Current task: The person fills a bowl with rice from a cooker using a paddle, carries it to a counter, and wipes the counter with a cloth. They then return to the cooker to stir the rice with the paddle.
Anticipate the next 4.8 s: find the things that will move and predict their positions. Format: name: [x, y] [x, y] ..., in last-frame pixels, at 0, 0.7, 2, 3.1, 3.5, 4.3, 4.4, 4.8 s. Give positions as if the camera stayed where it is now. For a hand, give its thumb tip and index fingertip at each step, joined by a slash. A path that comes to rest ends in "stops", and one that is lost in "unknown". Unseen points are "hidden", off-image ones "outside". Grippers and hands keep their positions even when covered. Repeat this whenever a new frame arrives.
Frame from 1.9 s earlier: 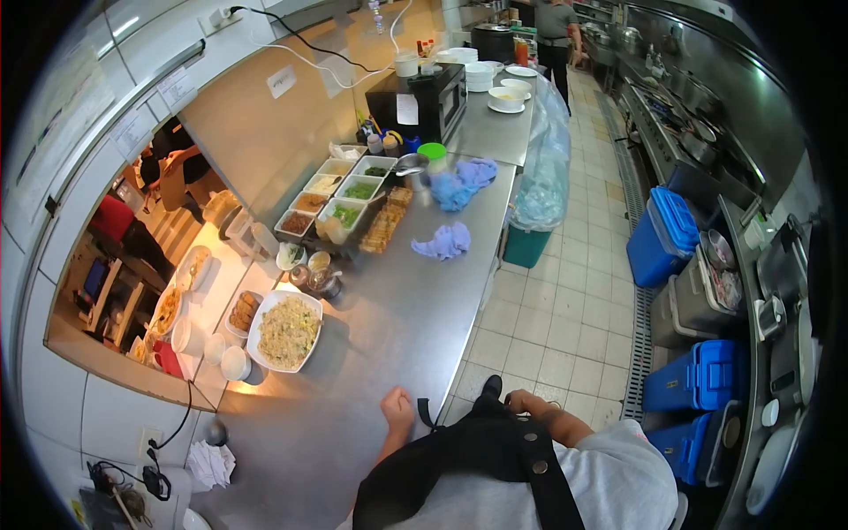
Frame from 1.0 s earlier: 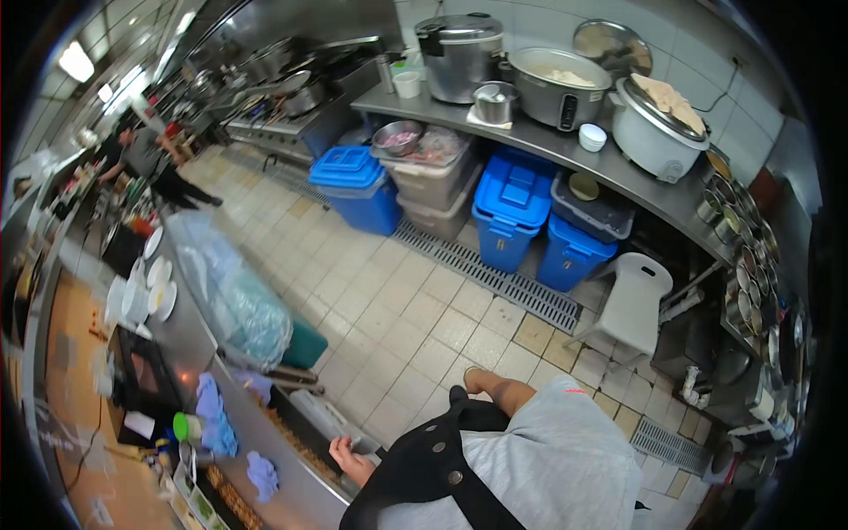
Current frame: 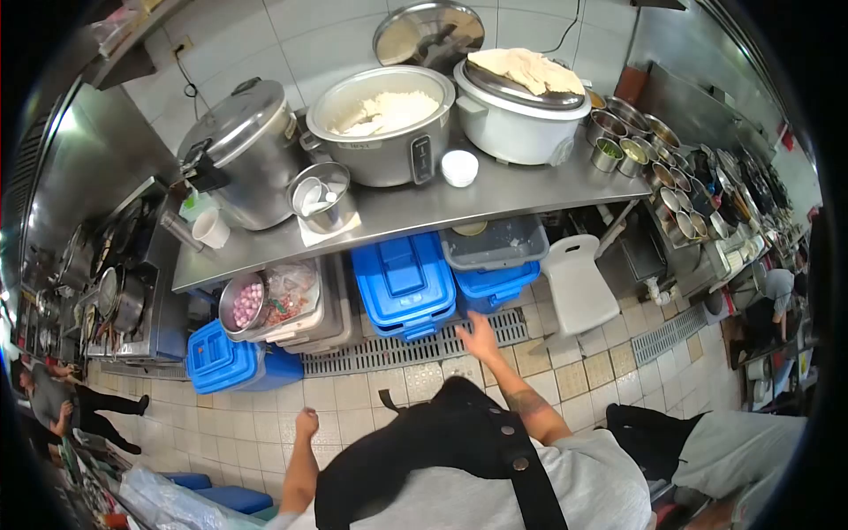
white slotted rice paddle: [360, 122] [374, 107] [367, 38] [364, 104] [346, 82] [369, 103] [366, 100] [361, 102]
left hand: [313, 412]/[314, 411] [369, 340]/[368, 341] [371, 124]/[357, 113] [374, 130]/[357, 120] [321, 127]/[311, 115] stops
right hand: [458, 328]/[471, 312] [408, 89]/[410, 85] [365, 38]/[364, 43] [386, 68]/[377, 80] [357, 51]/[352, 62] [365, 68]/[364, 81] [353, 65]/[355, 77] [350, 74]/[352, 86]

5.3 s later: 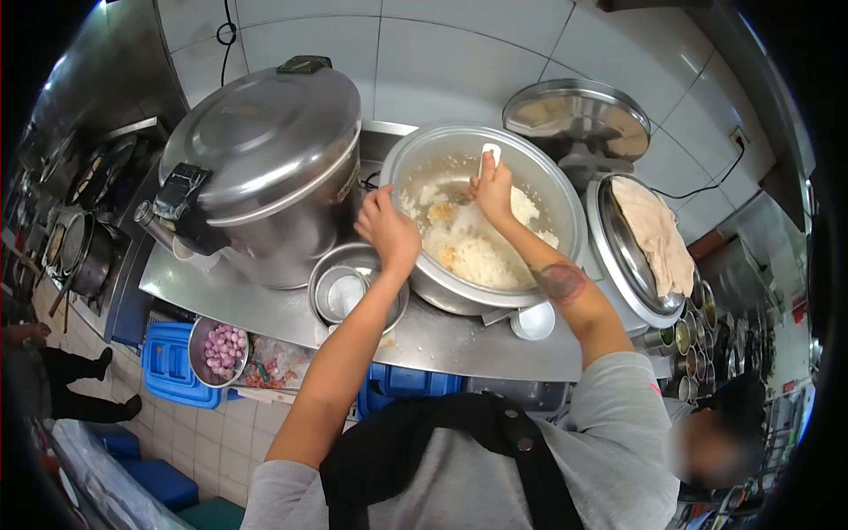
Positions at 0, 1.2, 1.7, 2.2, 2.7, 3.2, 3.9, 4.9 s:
white slotted rice paddle: [474, 205] [465, 190] [515, 189] [478, 213] [453, 215] [462, 224] [477, 209] [485, 227]
right hand: [484, 146]/[476, 161] [463, 141]/[457, 156] [550, 126]/[533, 141] [499, 159]/[488, 173] [463, 155]/[455, 167] [476, 166]/[468, 179] [495, 153]/[482, 168] [508, 167]/[495, 183]

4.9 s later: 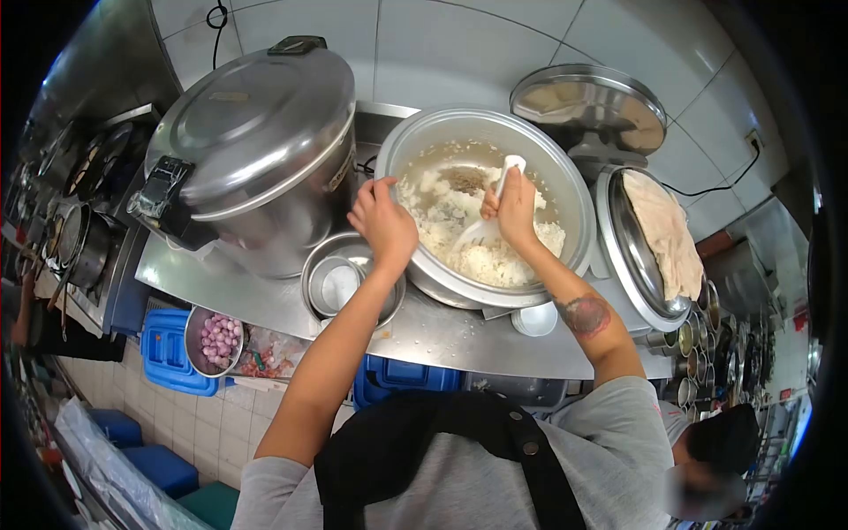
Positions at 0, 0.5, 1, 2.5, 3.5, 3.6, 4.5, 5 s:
white slotted rice paddle: [488, 221] [552, 157] [502, 167] [453, 212] [482, 204] [499, 185] [477, 195] [449, 156]
right hand: [515, 157]/[499, 173] [569, 115]/[563, 117] [552, 127]/[537, 133] [475, 147]/[464, 161] [491, 136]/[485, 151] [516, 109]/[504, 125] [491, 118]/[479, 140] [447, 101]/[439, 121]

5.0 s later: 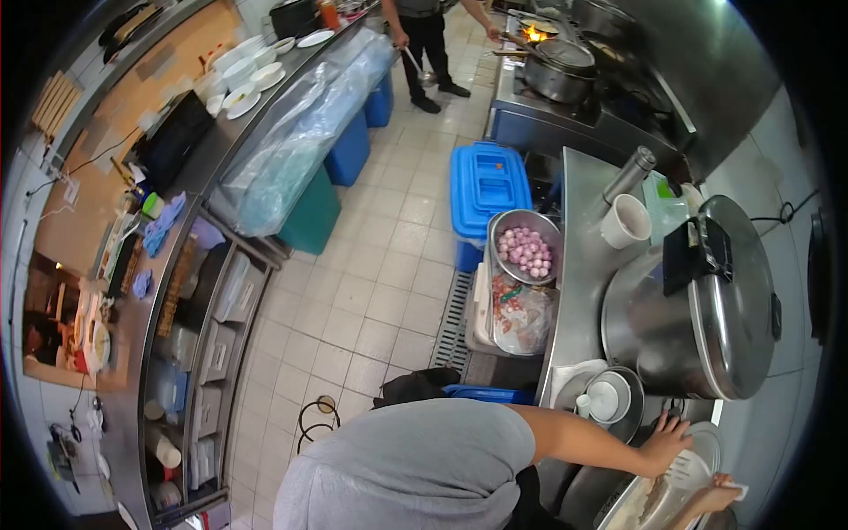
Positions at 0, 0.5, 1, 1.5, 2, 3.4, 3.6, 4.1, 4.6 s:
white slotted rice paddle: [697, 477] [689, 476] [683, 479] [679, 466] [674, 468] [647, 517] outside outside outside
right hand: [735, 467]/[722, 463] [731, 480]/[717, 475] [725, 486]/[722, 481] [724, 486]/[718, 478] [723, 484]/[711, 478] [703, 523]/[688, 520] unknown

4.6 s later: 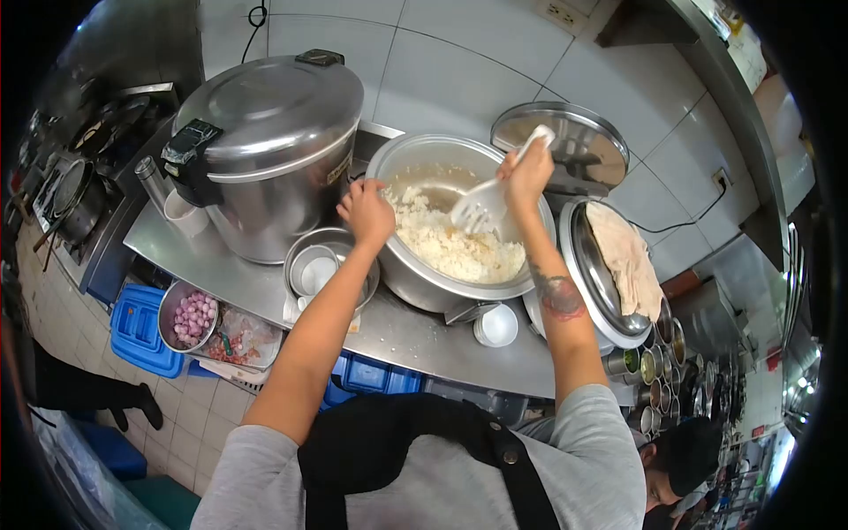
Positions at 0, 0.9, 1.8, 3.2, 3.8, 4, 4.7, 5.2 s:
white slotted rice paddle: [490, 199] [483, 180] [481, 179] [494, 242] [479, 225] stops
small white bowl: [496, 326] [496, 326] [496, 326] [496, 326] [477, 334] stops
left hand: [377, 204]/[381, 188] [377, 197]/[381, 183] [376, 194]/[379, 180] [374, 191]/[379, 177] [398, 240]/[383, 221] [418, 329]/[411, 307] [281, 459]/[278, 457] [349, 434]/[344, 434]
right hand: [525, 154]/[510, 166] [508, 139]/[495, 153] [492, 110]/[480, 130] [530, 254]/[530, 238] [504, 338]/[503, 337] [505, 310]/[506, 305] [480, 417]/[484, 414] [426, 422]/[428, 410]

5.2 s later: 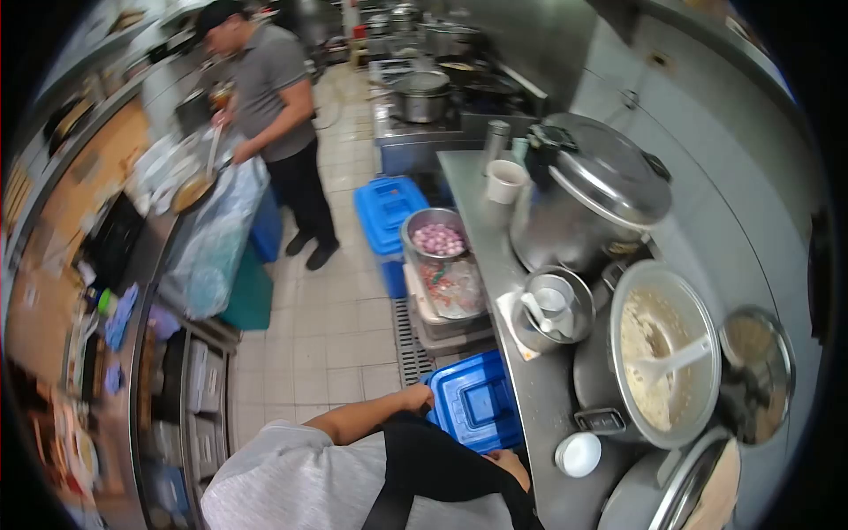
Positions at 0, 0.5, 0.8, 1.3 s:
left hand: [427, 407]/[424, 404] [312, 438]/[309, 436] [306, 442]/[308, 440] [218, 476]/[222, 477]
right hand: [481, 458]/[490, 456] [444, 451]/[453, 439] [395, 439]/[407, 428] [271, 441]/[275, 432]

